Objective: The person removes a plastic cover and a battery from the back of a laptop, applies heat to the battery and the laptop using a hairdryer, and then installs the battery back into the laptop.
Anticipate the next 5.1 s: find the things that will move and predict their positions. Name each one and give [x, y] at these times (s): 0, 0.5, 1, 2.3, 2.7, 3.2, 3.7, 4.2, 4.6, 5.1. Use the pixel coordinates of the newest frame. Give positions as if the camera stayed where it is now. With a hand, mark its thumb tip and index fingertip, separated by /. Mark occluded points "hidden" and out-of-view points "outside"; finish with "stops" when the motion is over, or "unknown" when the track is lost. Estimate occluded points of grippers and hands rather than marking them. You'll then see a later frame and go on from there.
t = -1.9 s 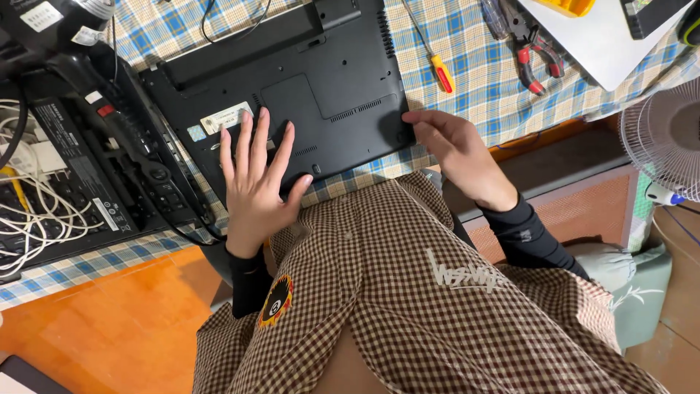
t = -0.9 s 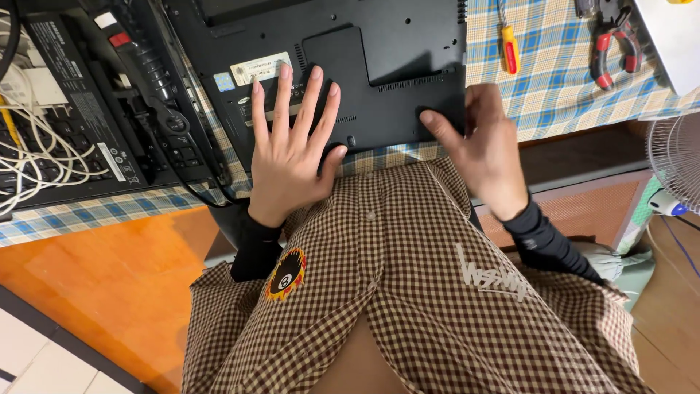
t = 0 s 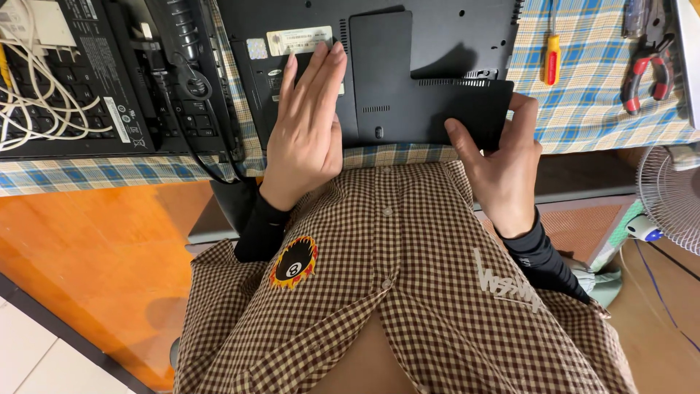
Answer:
black L-shaped plastic cover: [407, 101] [393, 95] [393, 100] [390, 89] [390, 90] [394, 95] [390, 97] [387, 96] [388, 98] [382, 96]
left hand: [328, 117]/[337, 58] [352, 107]/[358, 59] [353, 108]/[355, 56] [363, 125]/[361, 50] [377, 139]/[385, 58] [376, 141]/[400, 71] [372, 142]/[409, 75] [368, 137]/[418, 76] [363, 137]/[424, 80] [338, 111]/[409, 76]
right hand: [454, 122]/[497, 103] [440, 117]/[481, 94] [443, 128]/[485, 102] [432, 116]/[477, 88] [429, 117]/[484, 90] [431, 127]/[496, 66] [433, 136]/[483, 74] [437, 142]/[471, 60] [442, 143]/[469, 69] [446, 142]/[464, 68]

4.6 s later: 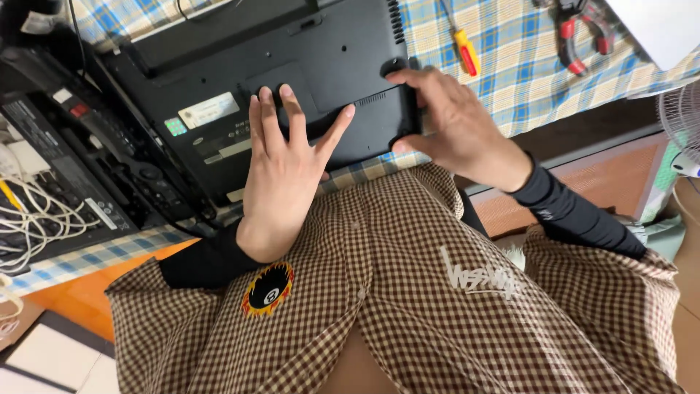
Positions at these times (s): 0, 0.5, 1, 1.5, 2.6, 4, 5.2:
black L-shaped plastic cover: [328, 126] [320, 126] [314, 118] [346, 134] stops
black laptop: [266, 94] [266, 94] [266, 94] [278, 62] [313, 106] stops
long black laptop battery: [62, 167] [62, 167] [62, 167] [62, 167] [62, 167] [23, 152] [79, 182]
left hand: [322, 165]/[351, 101] [287, 151]/[339, 102] [297, 167]/[333, 115] [246, 123]/[199, 68] [339, 125]/[283, 70] [83, 195]/outside [99, 232]/[67, 195]
right hand: [396, 150]/[389, 79] [398, 148]/[383, 80] [399, 142]/[387, 85] [387, 125]/[402, 47] [380, 133]/[374, 89] [394, 116]/[387, 98] [293, 167]/[264, 150]

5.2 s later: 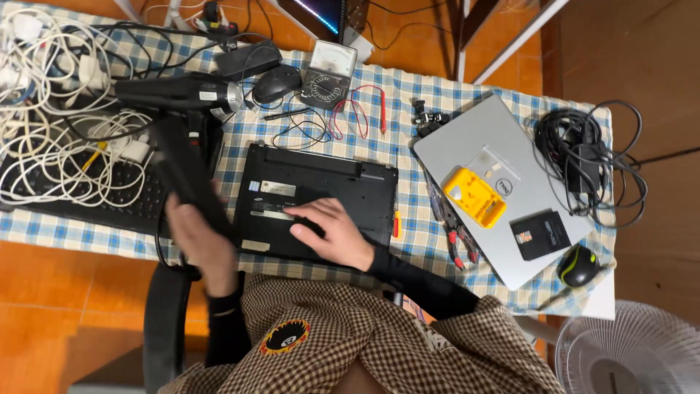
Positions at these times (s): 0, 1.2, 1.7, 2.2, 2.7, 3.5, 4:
long black laptop battery: [191, 181] [321, 141] [320, 146] [325, 157] [322, 159] [321, 148] [322, 150]
left hand: [184, 205]/[179, 183] [332, 159]/[331, 123] [325, 124]/[338, 125] [322, 132]/[337, 127] [320, 132]/[338, 131] [306, 125]/[333, 124] [307, 127]/[334, 128]
right hand: [297, 229]/[290, 214] [321, 195]/[328, 171] [317, 190]/[329, 168] [320, 199]/[334, 175] stops

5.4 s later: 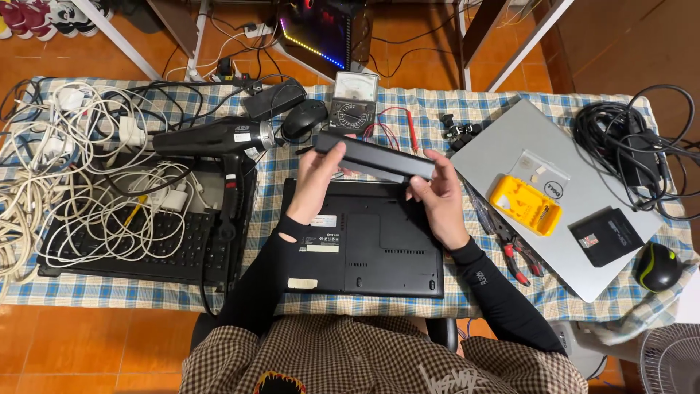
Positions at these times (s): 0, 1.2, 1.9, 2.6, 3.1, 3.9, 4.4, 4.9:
long black laptop battery: [374, 158] [379, 165] [376, 166] [378, 166] [377, 166] [360, 155] [354, 155] [350, 154]
left hand: [341, 146]/[356, 139] [339, 143]/[355, 149] [339, 145]/[351, 154] [331, 141]/[352, 151] [329, 140]/[351, 152] [309, 136]/[333, 150] [303, 137]/[328, 148] [297, 137]/[324, 149]
right hand: [413, 182]/[425, 151] [419, 176]/[429, 152] [417, 177]/[427, 153] [417, 179]/[427, 154] [416, 180]/[427, 156] [501, 59]/[502, 61] [544, 52]/[544, 51] [625, 64]/[610, 74]

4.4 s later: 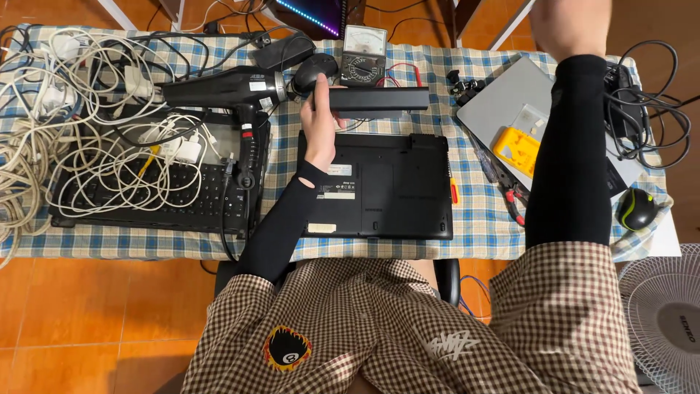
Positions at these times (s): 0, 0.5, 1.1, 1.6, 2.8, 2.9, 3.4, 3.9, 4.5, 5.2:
long black laptop battery: [370, 100] [366, 99] [369, 99] [367, 98] [390, 91] [388, 90] [379, 94] [372, 99] [218, 87] [111, 127]
left hand: [321, 79]/[343, 94] [314, 78]/[339, 95] [316, 79]/[337, 100] [314, 79]/[335, 97] [360, 100]/[357, 83] [358, 95]/[354, 77] [351, 91]/[347, 69] [346, 96]/[343, 70] [205, 93]/[216, 108] [93, 133]/[82, 112]
right hand: [552, 4]/[552, 4] [624, 19]/[609, 29] [502, 44]/[501, 37] [639, 14]/[625, 11] [425, 108]/[430, 90] [422, 110]/[431, 90] [420, 117]/[417, 99] [406, 129]/[416, 101] [332, 118]/[329, 98] [239, 111]/[262, 115]

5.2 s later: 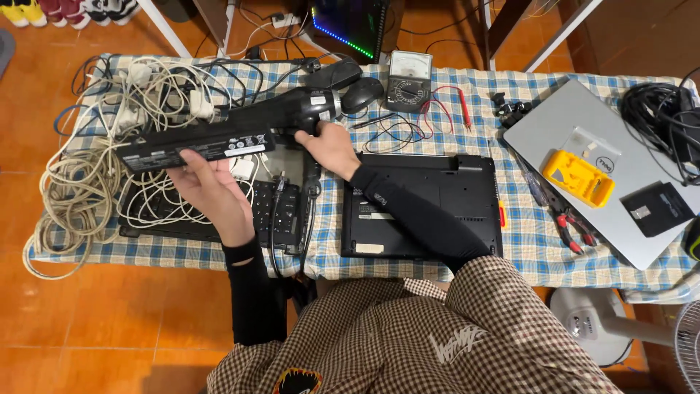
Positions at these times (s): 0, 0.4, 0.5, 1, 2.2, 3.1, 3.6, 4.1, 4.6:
long black laptop battery: [197, 149] [221, 147] [257, 134] [352, 96] [362, 105] stops
black hair dryer: [293, 112] [389, 66] [428, 64] [498, 99] [480, 115] stops
left hand: [184, 155]/[172, 135] [221, 157]/[197, 142] [248, 137]/[235, 121] [344, 87]/[336, 74] [355, 91]/[355, 79] stops
right hand: [298, 134]/[316, 137] [394, 112]/[393, 111] [431, 111]/[427, 109] [489, 137]/[482, 133] [477, 156]/[464, 146] stops

